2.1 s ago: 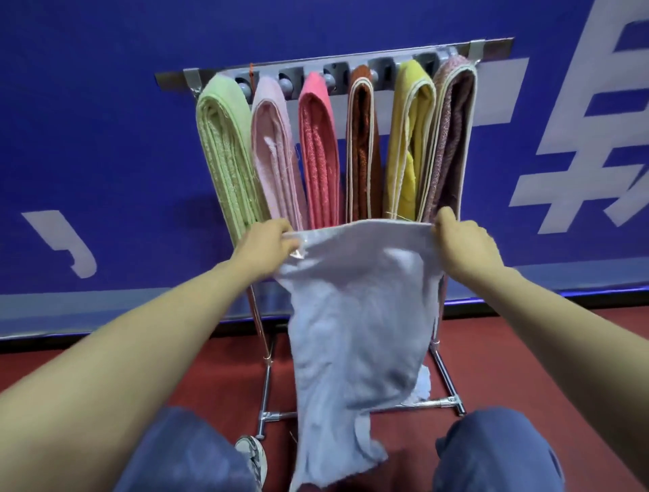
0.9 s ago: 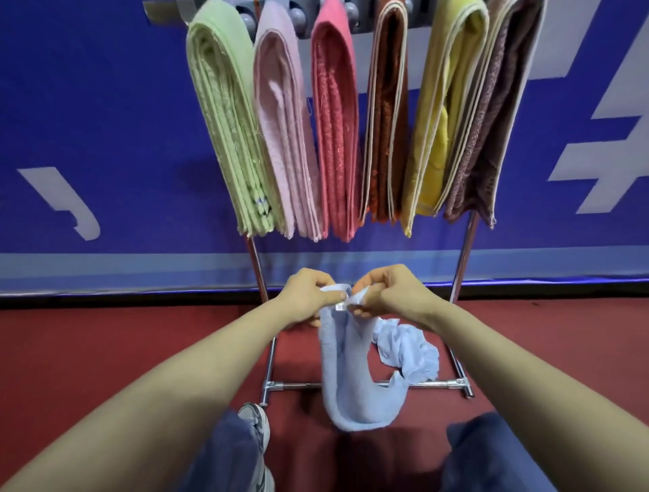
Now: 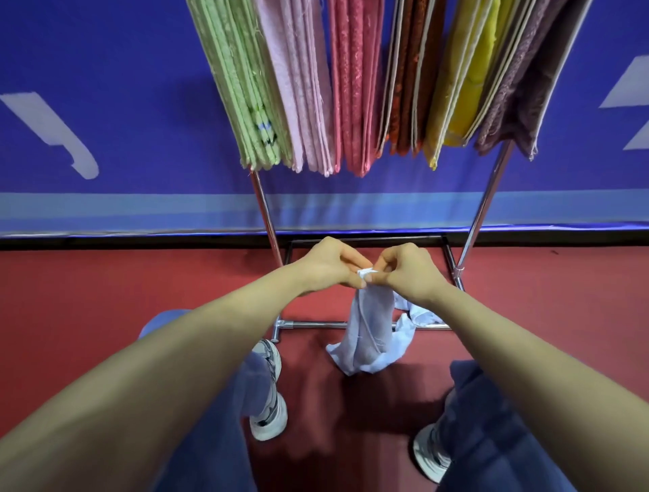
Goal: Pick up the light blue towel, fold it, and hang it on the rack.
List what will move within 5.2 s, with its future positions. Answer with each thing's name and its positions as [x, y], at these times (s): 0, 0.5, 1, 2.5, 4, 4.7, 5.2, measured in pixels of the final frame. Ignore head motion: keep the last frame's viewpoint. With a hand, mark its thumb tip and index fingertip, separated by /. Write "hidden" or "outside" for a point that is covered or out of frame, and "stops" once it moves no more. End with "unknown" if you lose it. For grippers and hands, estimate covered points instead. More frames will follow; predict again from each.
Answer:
light blue towel: [369, 330] [369, 322] [374, 322] [382, 337] [328, 349] [347, 365] [340, 364]
left hand: [357, 287]/[367, 271] [345, 270]/[356, 266] [342, 288]/[360, 267] [377, 315]/[397, 313] [340, 239]/[344, 226] [340, 251]/[360, 260] [347, 276]/[360, 262]
right hand: [361, 279]/[377, 281] [404, 312]/[413, 314] [430, 265]/[424, 250] [417, 275]/[418, 265] [353, 229]/[354, 231] [362, 252]/[364, 249] [380, 262]/[355, 267]

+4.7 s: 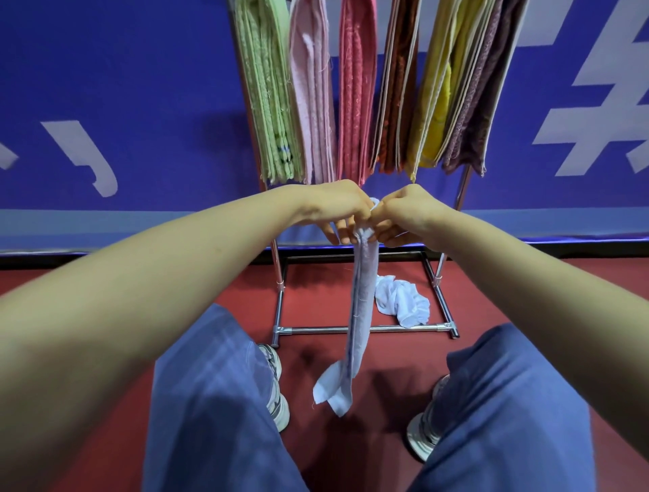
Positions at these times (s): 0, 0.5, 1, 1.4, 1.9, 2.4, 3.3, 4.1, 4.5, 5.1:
light blue towel: [360, 309] [354, 313] [351, 318] [346, 317] [352, 316] [354, 301] [367, 207] [356, 264] [371, 242] [368, 269]
left hand: [354, 226]/[367, 235] [357, 247]/[365, 239] [358, 252]/[369, 242] [350, 243]/[361, 247] [344, 242]/[353, 242] [349, 230]/[352, 226] [365, 97]/[365, 84] [362, 259]/[357, 269] [359, 270]/[348, 252] [370, 267]/[376, 251]
right hand: [370, 227]/[370, 225] [382, 234]/[364, 240] [397, 244]/[371, 235] [400, 231]/[379, 232] [379, 247]/[384, 243] [384, 223]/[391, 216] [352, 249]/[354, 237] [362, 245]/[354, 247] [376, 238]/[376, 237] [353, 232]/[368, 260]

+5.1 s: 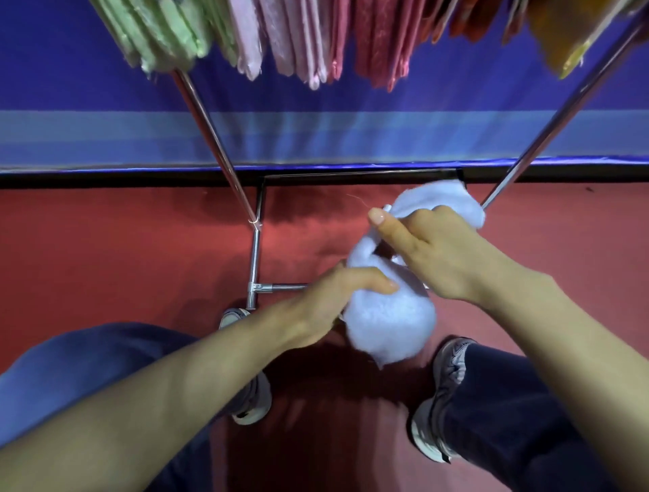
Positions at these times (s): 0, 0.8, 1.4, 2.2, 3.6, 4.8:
light blue towel: [393, 289] [349, 257] [358, 270] [347, 238] [349, 248] [355, 227]
left hand: [396, 277]/[409, 232] [364, 252]/[377, 227] [353, 241]/[345, 228] [347, 235]/[345, 228] [344, 250]/[343, 217] [341, 240]/[339, 219]
right hand: [368, 213]/[396, 272] [376, 213]/[349, 224] [359, 243]/[366, 227] [354, 241]/[353, 238] [360, 232]/[337, 234] [370, 213]/[372, 216]

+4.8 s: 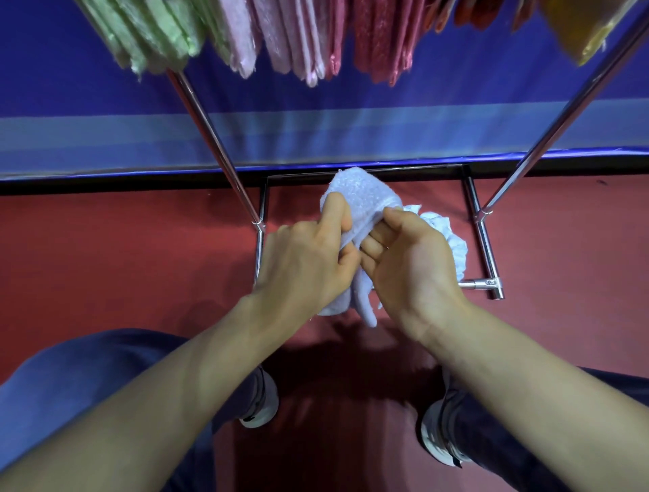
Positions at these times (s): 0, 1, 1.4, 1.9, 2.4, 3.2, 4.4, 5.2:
light blue towel: [359, 228] [363, 216] [364, 218] [365, 213] [360, 209] [337, 199] outside outside
left hand: [345, 242]/[342, 221] [344, 254]/[351, 233] [339, 249]/[343, 231] [345, 258]/[347, 244] [336, 231]/[330, 199] unknown
right hand: [374, 213]/[377, 217] [377, 229]/[414, 225] [380, 231]/[413, 223] [384, 226]/[411, 228] [379, 225]/[398, 225] unknown

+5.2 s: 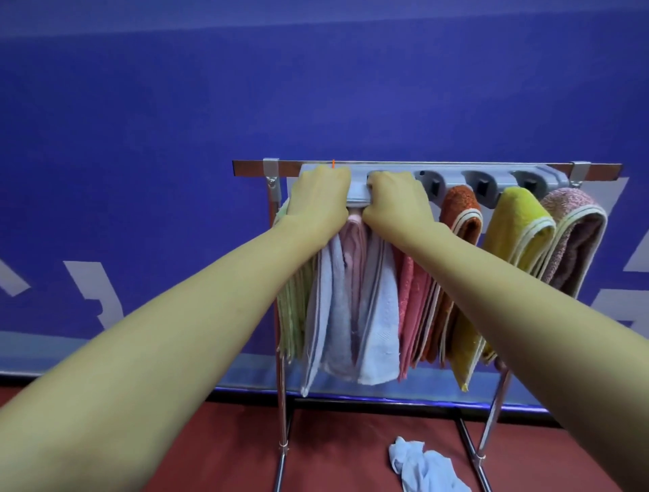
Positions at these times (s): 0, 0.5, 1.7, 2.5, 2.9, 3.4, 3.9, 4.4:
light blue towel: [355, 279] [355, 265] [354, 274] [350, 277] stops
light blue towel: [426, 470] [426, 470] [426, 470] [426, 470] [426, 470] [426, 470] [463, 472] [469, 470]
left hand: [332, 195]/[338, 181] [298, 276]/[310, 268] [372, 323]/[351, 328] [332, 348]/[323, 342] [354, 393]/[346, 393] outside outside outside
right hand: [373, 204]/[377, 199] [396, 269]/[395, 257] [368, 343]/[376, 347] [375, 352]/[370, 343] [362, 415]/[363, 368] outside outside outside

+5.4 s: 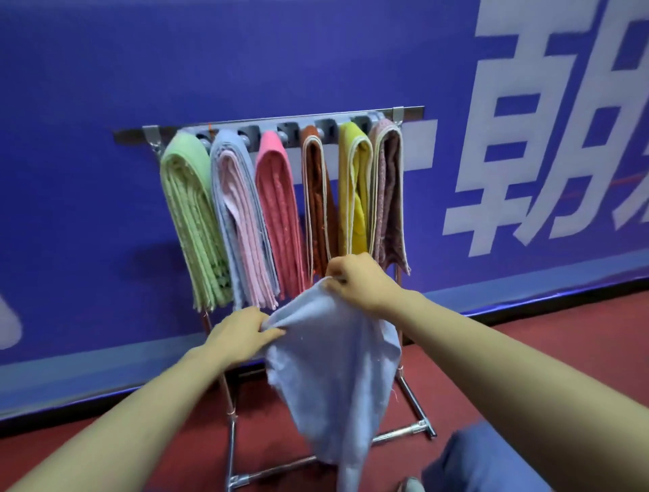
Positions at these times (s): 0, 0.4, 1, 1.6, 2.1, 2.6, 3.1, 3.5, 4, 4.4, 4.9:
light blue towel: [337, 370] [312, 404] [297, 392] [316, 452] [293, 451] [285, 416] [284, 413] [293, 412] [291, 404] [291, 403] [303, 386]
left hand: [287, 330]/[257, 338] [271, 293]/[244, 309] [202, 274]/[197, 280] [220, 398]/[213, 407] [229, 401]/[234, 404] [259, 359]/[264, 354] [268, 375]/[275, 351] [283, 372]/[283, 355] [284, 360]/[289, 352] [287, 368]/[287, 351] [276, 393]/[288, 376]
right hand: [327, 280]/[330, 283] [372, 327]/[373, 325] [365, 264]/[354, 266] [378, 351]/[365, 361] [332, 387]/[332, 392] [289, 390]/[287, 391] [270, 409]/[266, 412] [288, 377]/[289, 374] [290, 366]/[294, 354] [293, 363]/[296, 361] [315, 335]/[318, 334]

